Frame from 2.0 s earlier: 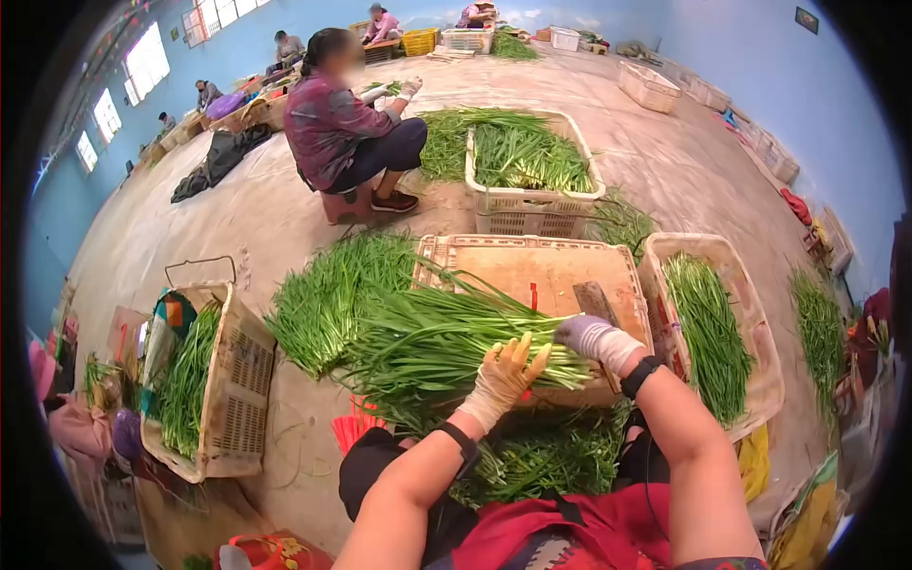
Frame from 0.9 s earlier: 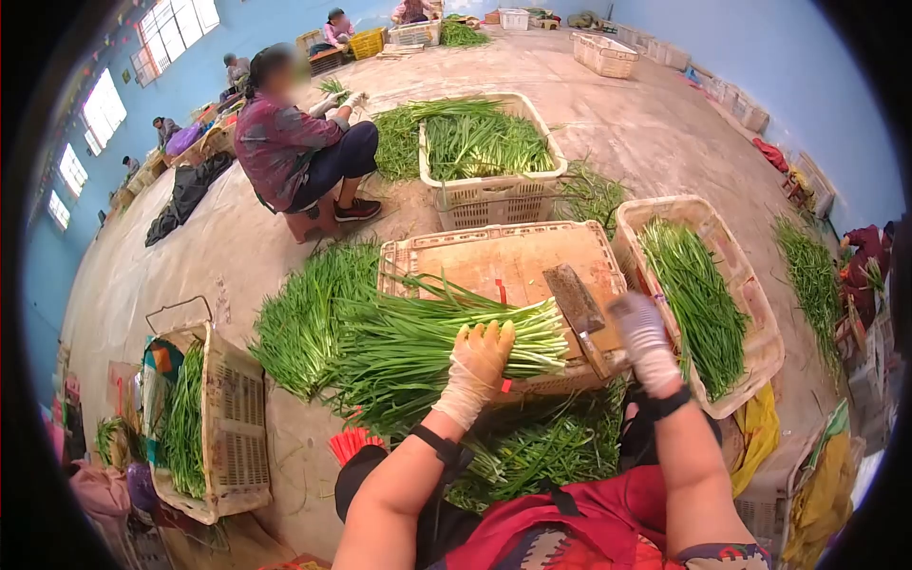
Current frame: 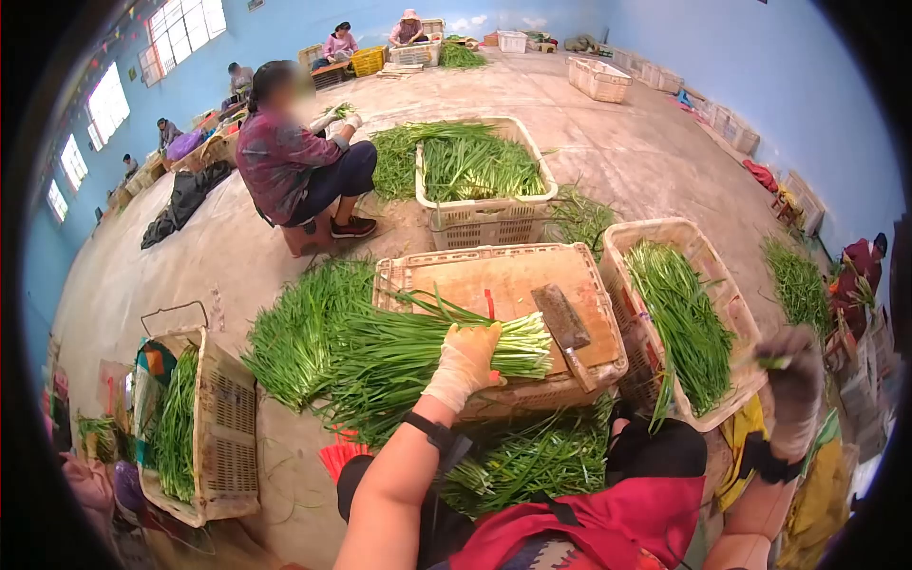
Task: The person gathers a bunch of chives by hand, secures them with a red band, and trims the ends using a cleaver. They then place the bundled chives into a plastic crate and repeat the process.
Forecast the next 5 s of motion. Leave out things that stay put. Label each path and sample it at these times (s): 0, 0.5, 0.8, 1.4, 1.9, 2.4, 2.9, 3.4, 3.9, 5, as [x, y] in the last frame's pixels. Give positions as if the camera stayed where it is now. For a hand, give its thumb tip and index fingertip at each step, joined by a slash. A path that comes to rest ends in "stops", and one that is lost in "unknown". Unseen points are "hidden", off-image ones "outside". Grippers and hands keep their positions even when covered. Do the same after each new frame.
red band: [489, 305] [489, 305] [489, 305] [489, 305] [485, 296] [485, 345] [485, 349] [500, 367] [499, 363] hidden
left hand: [499, 383]/[495, 327] [500, 377]/[496, 323] [500, 371]/[494, 330] [501, 372]/[500, 317] [498, 373]/[488, 322] [496, 367]/[491, 320] [486, 358]/[490, 330] [490, 375]/[494, 336] [500, 377]/[496, 330] [491, 367]/[495, 325]
right hand: [796, 357]/[789, 356] [558, 320]/[567, 316] [564, 346]/[570, 328] [521, 293]/[528, 280] [485, 304]/[496, 288] [489, 378]/[494, 355] [492, 361]/[495, 358] [543, 316]/[552, 304] [548, 321]/[558, 301] [499, 355]/[503, 351]

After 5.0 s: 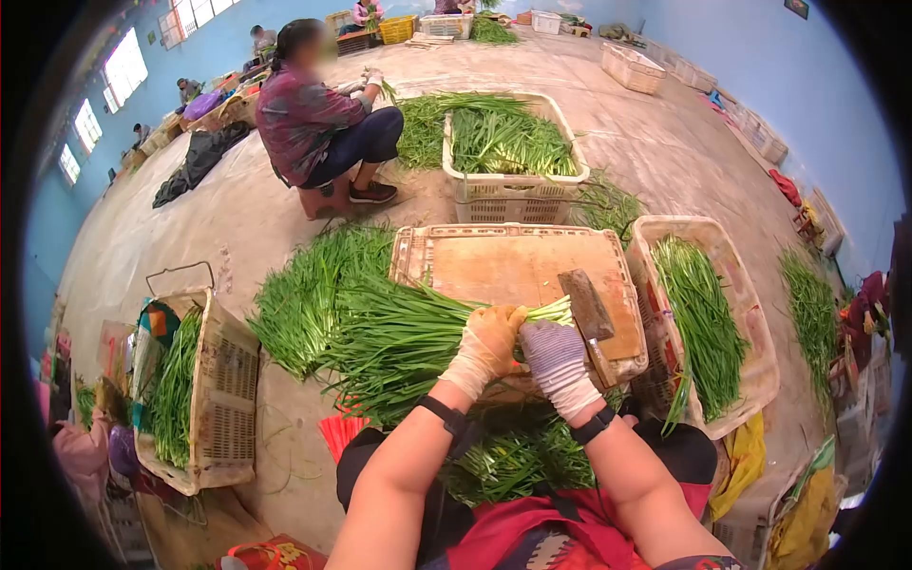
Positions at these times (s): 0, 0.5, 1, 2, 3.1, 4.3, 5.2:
large bunch of chives: [439, 336] [434, 336] [429, 337] [453, 323] [477, 327] [445, 344] [462, 337]
left hand: [513, 352]/[522, 308] [515, 355]/[515, 318] [517, 356]/[514, 321] [522, 341]/[523, 340] [539, 325]/[529, 318] [548, 366]/[547, 359] [532, 354]/[530, 350]
right hand: [524, 341]/[529, 337] [546, 355]/[554, 338] [538, 381]/[551, 354] [532, 352]/[533, 349] [530, 347]/[530, 351] [511, 330]/[506, 321] [535, 376]/[542, 312]

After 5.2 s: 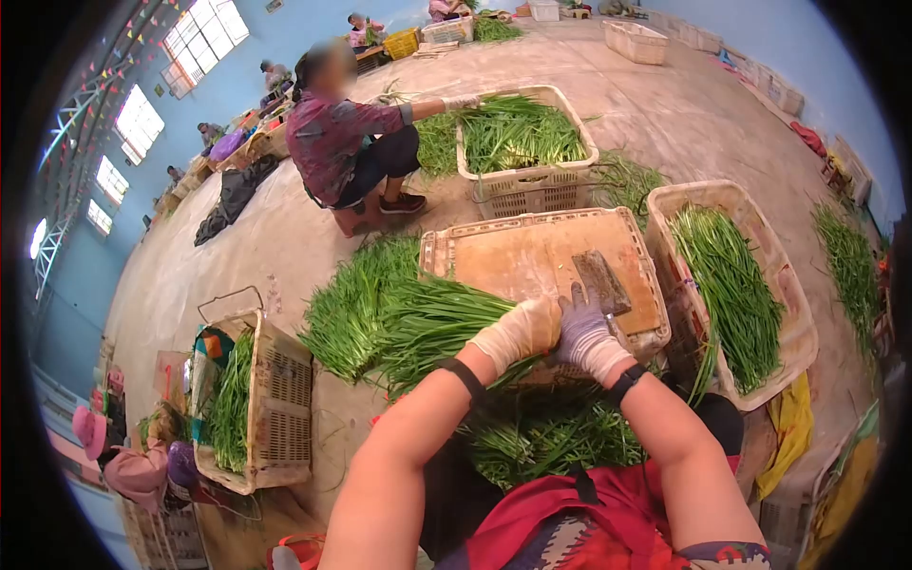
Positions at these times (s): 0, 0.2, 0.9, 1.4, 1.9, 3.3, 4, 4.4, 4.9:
large bunch of chives: [477, 322] [471, 326] [493, 340] [495, 340] [492, 340] [399, 316] [422, 265] [486, 299] [496, 291]
red band: hidden hidden [524, 398] [536, 395] [529, 390] [460, 337] hidden hidden hidden
left hand: [543, 332]/[541, 329] [547, 333]/[545, 322] [511, 373]/[528, 366] [509, 373]/[527, 365] [509, 371]/[527, 364] [417, 341]/[438, 313] [494, 306]/[500, 292] [524, 341]/[539, 343] [581, 321]/[572, 278]
right hand: [550, 353]/[550, 292] [546, 352]/[556, 310] [555, 393]/[548, 384] [564, 384]/[565, 387] [550, 375]/[550, 382] [539, 389]/[557, 355] [490, 313]/[505, 244] [507, 317]/[510, 283] [623, 315]/[628, 307]

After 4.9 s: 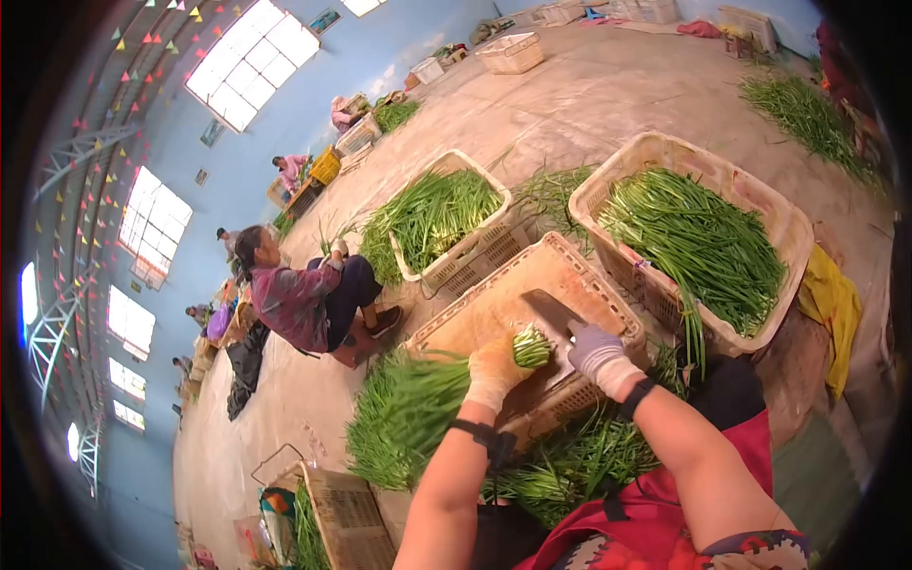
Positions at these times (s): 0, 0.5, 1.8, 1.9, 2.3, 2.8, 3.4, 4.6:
large bunch of chives: [449, 382] [457, 398] [455, 392] [450, 391] [451, 398] [418, 393] [474, 377] [877, 372]
red band: hidden [475, 384] hidden hidden [495, 396] [415, 415] [550, 423] [820, 346]
cleaver: [556, 316] [533, 342] [524, 339] [517, 331] [545, 283] [569, 381] [555, 321] hidden
left hand: [537, 369]/[512, 336] [543, 379]/[512, 331] [527, 368]/[516, 350] [523, 370]/[513, 349] [509, 409]/[483, 354] [437, 403]/[392, 388] [516, 445]/[523, 443] [699, 436]/[699, 402]
right hand: [573, 343]/[578, 332] [555, 386]/[559, 360] [543, 376]/[546, 367] [537, 370]/[538, 360] [577, 314]/[557, 303] [615, 367]/[595, 373] [566, 366]/[552, 372] unknown

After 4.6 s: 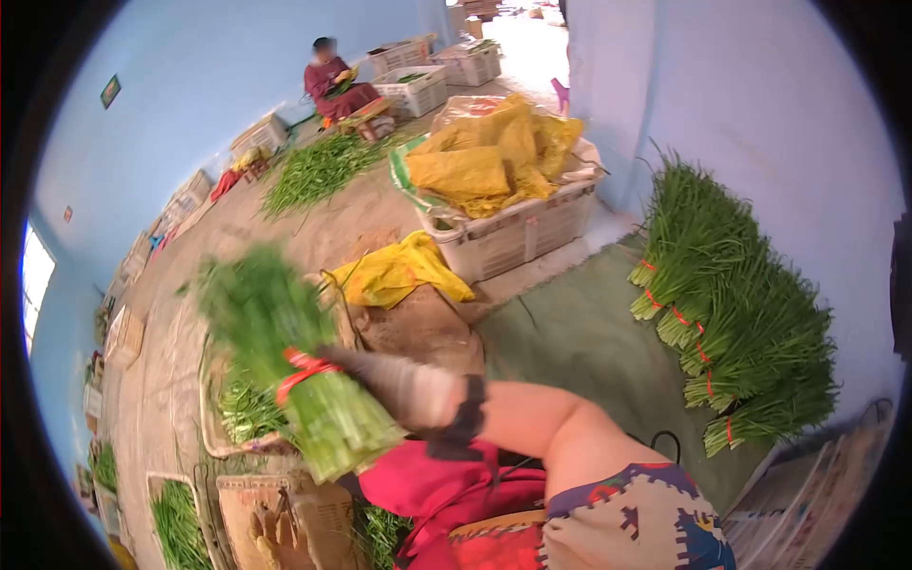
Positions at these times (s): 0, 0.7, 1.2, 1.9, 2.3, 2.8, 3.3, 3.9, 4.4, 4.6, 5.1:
large bunch of chives: [285, 356] [587, 293] [456, 290] [496, 282] [664, 213] [670, 240] hidden hidden hidden hidden hidden
red band: [304, 373] [571, 309] [412, 411] [478, 390] [613, 269] [629, 272] hidden hidden hidden hidden hidden
left hand: [269, 515]/[266, 499] [341, 474]/[344, 450] [453, 410]/[428, 368] [493, 391]/[457, 338] [285, 427]/[264, 417] [256, 496]/[248, 499] [222, 532]/[212, 528] unknown
right hand: [313, 349]/[290, 390] [593, 300]/[572, 301] [468, 397]/[461, 341] [537, 283]/[522, 280] [660, 226]/[661, 221] [687, 291]/[697, 295] [538, 339]/[548, 320] outside outside outside outside

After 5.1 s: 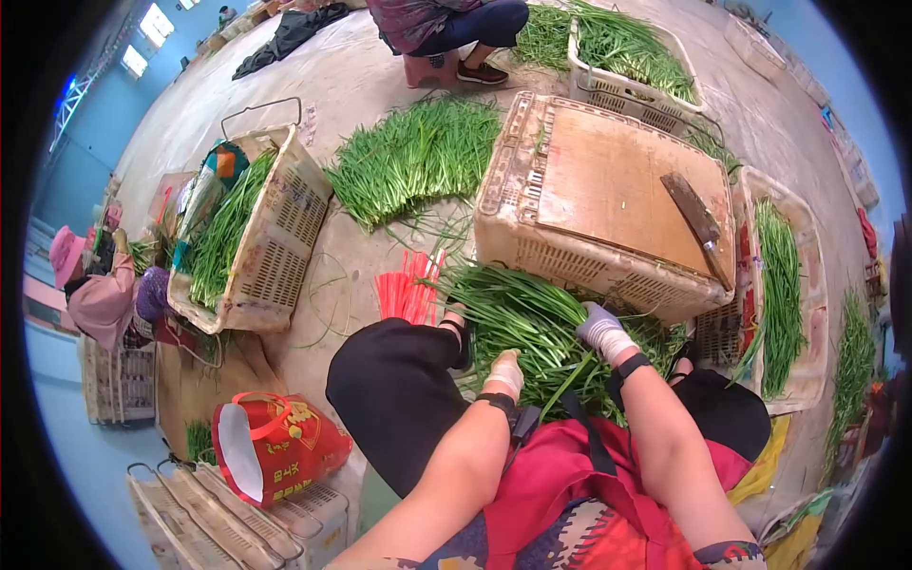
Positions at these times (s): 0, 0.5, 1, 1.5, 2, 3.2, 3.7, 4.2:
small bunch of chives: [524, 306] [517, 305] [506, 307] [455, 264] [476, 203] [482, 212] [578, 221] [544, 212]
left hand: [516, 346]/[514, 355] [529, 338]/[524, 342] [519, 329]/[527, 327] [502, 289]/[501, 286] [553, 282]/[553, 249] [522, 222]/[530, 205] [603, 251]/[617, 256] [568, 218]/[576, 212]
right hand: [577, 326]/[580, 308] [566, 335]/[570, 309] [560, 336]/[562, 310] [572, 376]/[571, 362] [625, 373]/[633, 335] [832, 254]/[824, 256] [599, 279]/[603, 271] [611, 348]/[634, 274]

